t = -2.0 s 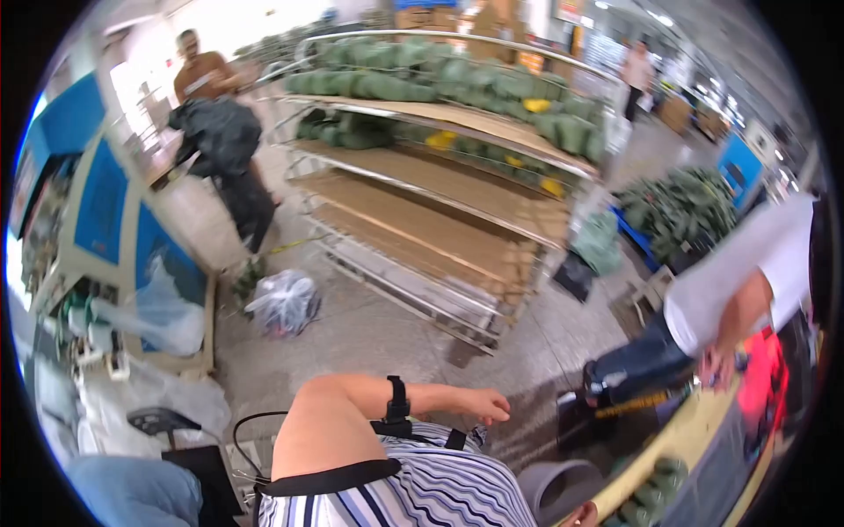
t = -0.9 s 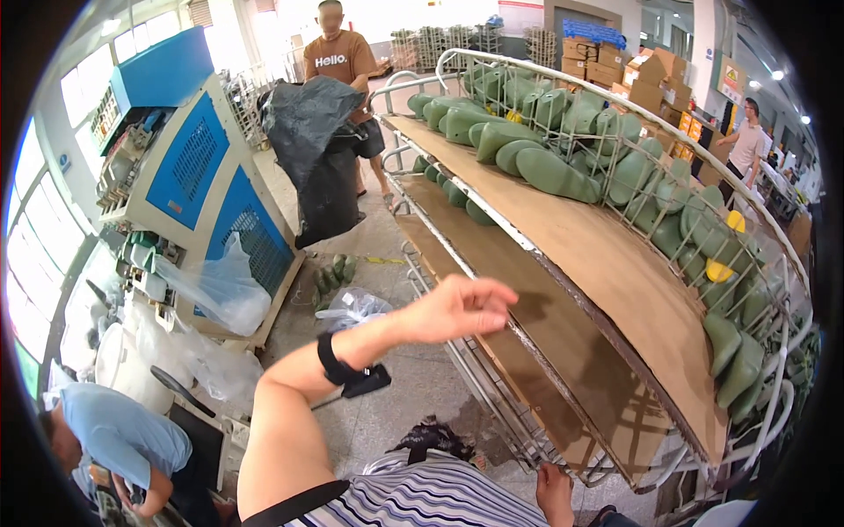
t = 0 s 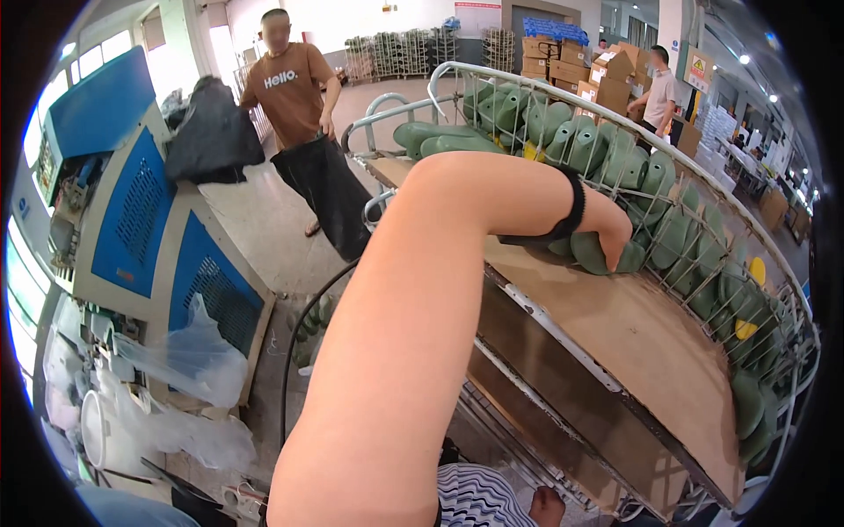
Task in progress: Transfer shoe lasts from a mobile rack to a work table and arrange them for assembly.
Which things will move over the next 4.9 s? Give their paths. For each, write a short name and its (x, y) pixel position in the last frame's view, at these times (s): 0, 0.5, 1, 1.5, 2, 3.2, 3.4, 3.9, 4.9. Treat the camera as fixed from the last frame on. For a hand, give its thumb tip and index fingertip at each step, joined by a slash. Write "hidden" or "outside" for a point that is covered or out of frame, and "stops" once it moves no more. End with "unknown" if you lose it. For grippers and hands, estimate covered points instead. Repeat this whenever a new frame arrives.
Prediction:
green shoe last: (607, 254) (646, 283) (535, 446) (550, 485) (610, 489) (594, 481) (595, 477) (582, 525) hidden
green shoe last: hidden hidden (573, 232) (573, 232) (573, 232) (621, 272) (623, 276) (596, 403) hidden
left hand: (609, 270)/(607, 242) (618, 294)/(645, 264) (501, 428)/(543, 414) (523, 470)/(559, 469) (570, 242)/(614, 226) (603, 277)/(625, 267) (603, 280)/(624, 267) (604, 333)/(647, 248) unknown
right hand: (537, 494)/(538, 488) (549, 493)/(551, 486) (577, 481)/(569, 471) (564, 519)/(556, 468) (610, 518)/(606, 499) (574, 513)/(590, 501) (572, 504)/(590, 492) outside/(588, 513) unknown

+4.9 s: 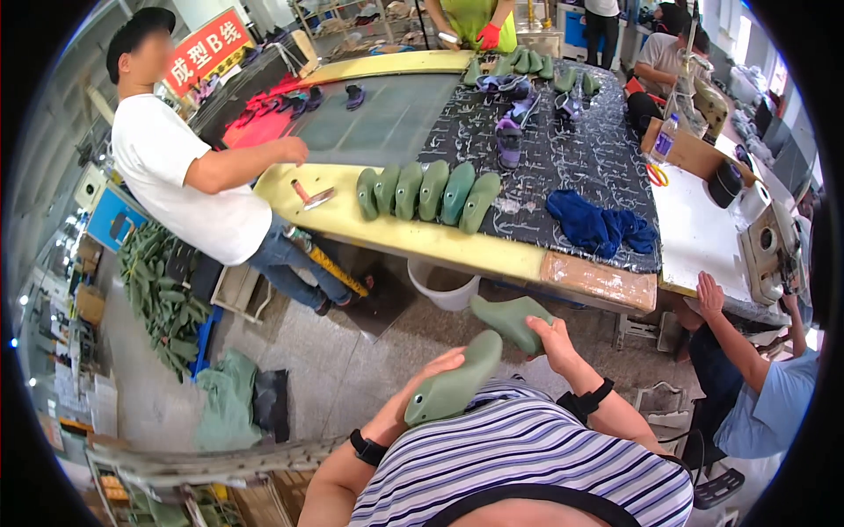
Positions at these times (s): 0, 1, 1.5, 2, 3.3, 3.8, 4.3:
green shoe last: (514, 320) (529, 145) (545, 150) (541, 176) (571, 69) hidden hidden
green shoe last: (455, 379) (514, 259) (513, 201) (506, 200) (513, 204) (507, 189) (504, 211)
left hand: (460, 356)/(471, 347) (498, 270)/(511, 268) (508, 228)/(509, 212) (508, 223)/(495, 211) (511, 239)/(499, 212) (508, 216)/(495, 192) (447, 369)/(421, 362)
right hand: (528, 319)/(520, 324) (532, 150)/(528, 159) (530, 169)/(540, 167) (524, 172)/(530, 171) (545, 171)/(538, 175) (527, 220)/(519, 219) (480, 288)/(477, 292)

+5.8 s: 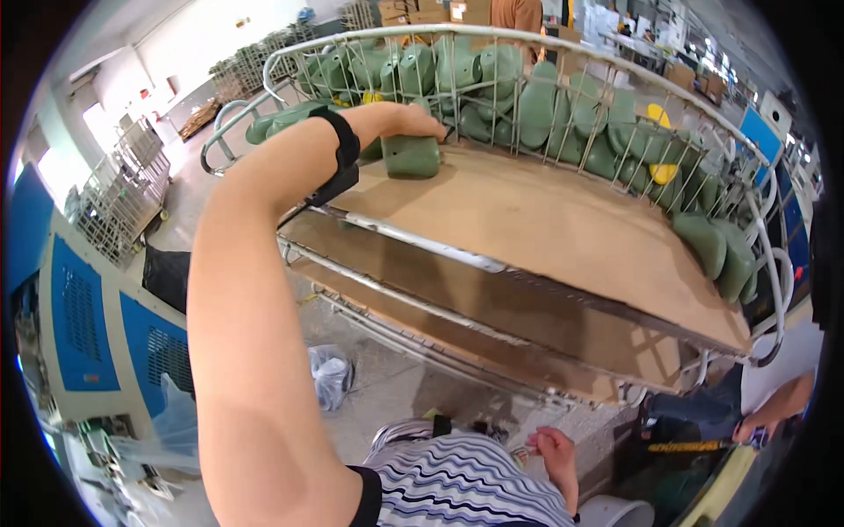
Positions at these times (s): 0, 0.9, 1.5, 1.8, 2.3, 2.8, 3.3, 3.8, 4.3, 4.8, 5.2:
green shoe last: (411, 152) (467, 356) (533, 429) (553, 475) outside outside hidden hidden hidden hidden hidden
green shoe last: hidden (285, 133) (368, 116) (335, 97) (621, 522) outside outside hidden hidden hidden hidden
green shoe last: outside outside outside outside outside outside outside outside outside outside (734, 489)
green shoe last: outside outside outside outside outside outside outside outside outside outside (723, 507)
left hand: (448, 138)/(429, 139) (406, 263)/(417, 221) (341, 145)/(340, 121) (305, 135)/(300, 101) (605, 516)/(605, 494) outside outside outside outside outside (717, 511)/(724, 498)
right hand: (539, 438)/(537, 430) (520, 343)/(491, 321) (548, 421)/(539, 404) (557, 459)/(551, 440) outside outside unknown

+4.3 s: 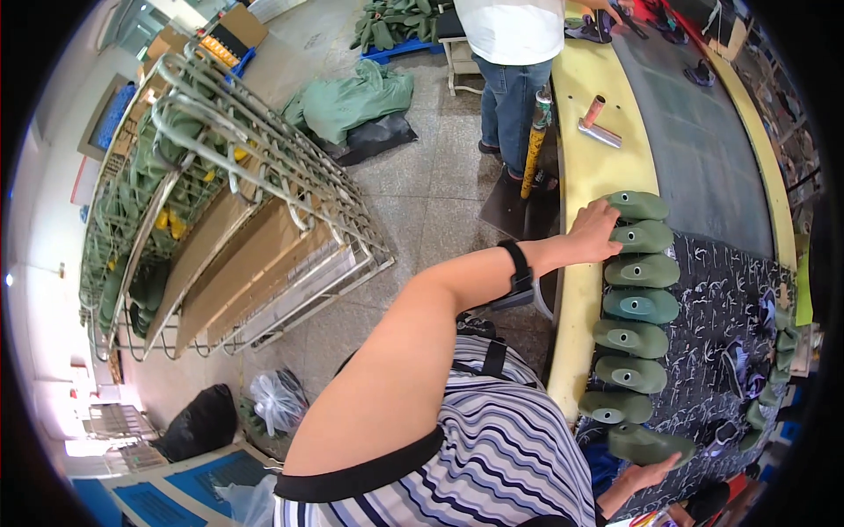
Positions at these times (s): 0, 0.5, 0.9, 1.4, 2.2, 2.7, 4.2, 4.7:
green shoe last: (650, 445) (635, 471) (623, 481) (619, 476) (612, 473) (619, 469) (694, 421) (760, 361)
green shoe last: (636, 206) (640, 199) (621, 137) stops
green shoe last: (641, 237) (650, 234) (636, 164) stops
green shoe last: (642, 271) (642, 271) (642, 271) (642, 271) (654, 231) (633, 183) stops
teal shoe last: (641, 306) (641, 306) (641, 306) (641, 306) (649, 261) (644, 208) stops
green shoe last: (630, 339) (630, 339) (630, 339) (630, 339) (630, 339) (645, 342) (635, 242) (635, 242)
left hand: (616, 248)/(614, 221) (640, 239)/(633, 220) (628, 175)/(619, 155) (623, 266)/(631, 241) (630, 257)/(631, 236) (625, 367)/(651, 332) (629, 330)/(646, 319) (627, 329)/(642, 319)
right hand: (678, 452)/(670, 447) (641, 495)/(660, 483) (643, 494)/(647, 492) (634, 490)/(630, 491) (622, 490)/(619, 492) (624, 489)/(621, 492) (685, 449)/(681, 434) (740, 368)/(735, 361)

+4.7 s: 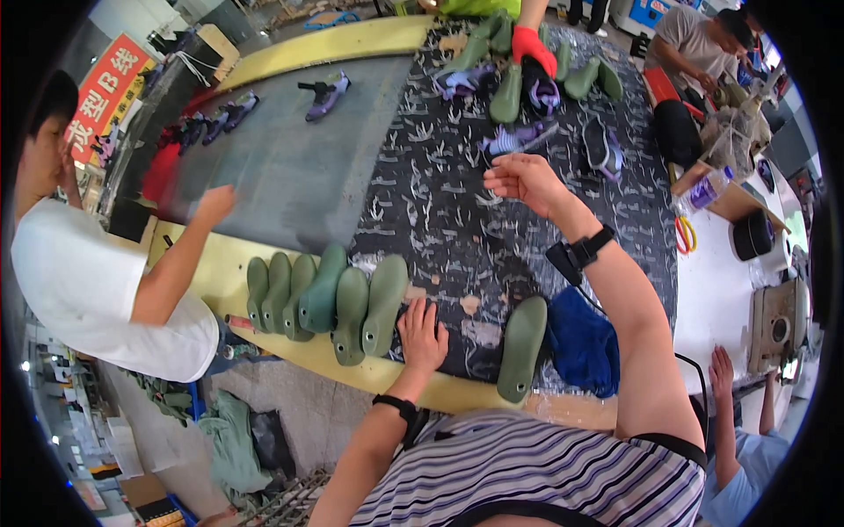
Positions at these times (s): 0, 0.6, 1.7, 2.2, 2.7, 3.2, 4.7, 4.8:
green shoe last: (522, 348) (517, 342) (414, 309) stops
dark blue cloth: (583, 343) (583, 343) (586, 325) (621, 323) (636, 336) stops
left hand: (440, 323)/(432, 305) (479, 347)/(458, 311) (416, 450)/(394, 438) (625, 339)/(634, 339) (550, 410)/(562, 388) outside/(415, 511) outside outside
right hand: (504, 157)/(495, 163) (537, 338)/(533, 343) (590, 342)/(596, 316) (635, 354)/(640, 328) (638, 319)/(651, 298) (461, 464)/(449, 456) outside outside

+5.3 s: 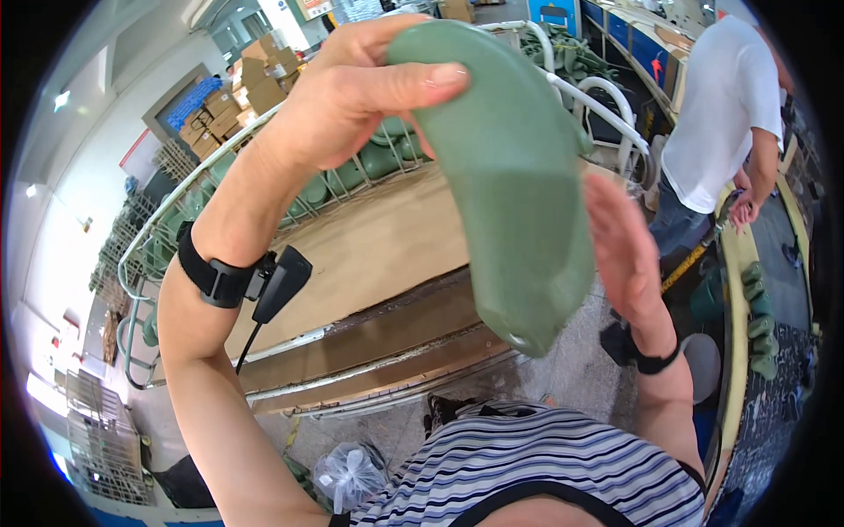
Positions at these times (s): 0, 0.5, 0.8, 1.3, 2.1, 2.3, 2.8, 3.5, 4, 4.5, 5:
green shoe last: (508, 184) (627, 303) (649, 331) (637, 347) (716, 409) (738, 427) (740, 442) (738, 457) hidden hidden hidden
green shoe last: (553, 127) (553, 127) (570, 149) (657, 179) (711, 392) (741, 404) (768, 403) (764, 392) (760, 392) (760, 392) hidden
left hand: (465, 77)/(477, 68) (481, 120)/(452, 133) (526, 138)/(508, 155) (536, 170)/(533, 197) (693, 386)/(684, 384) (738, 395)/(732, 407) (756, 413)/(761, 389) (753, 398)/(762, 379) (724, 391)/(729, 369) (687, 386)/(686, 364) (562, 408)/(553, 387)
right hand: (635, 278)/(595, 170) (636, 355)/(605, 315) (662, 351)/(636, 326) (650, 353)/(623, 341) (725, 405)/(709, 403) (750, 423)/(736, 418) (749, 451)/(734, 462) (747, 470)/(740, 473) unknown

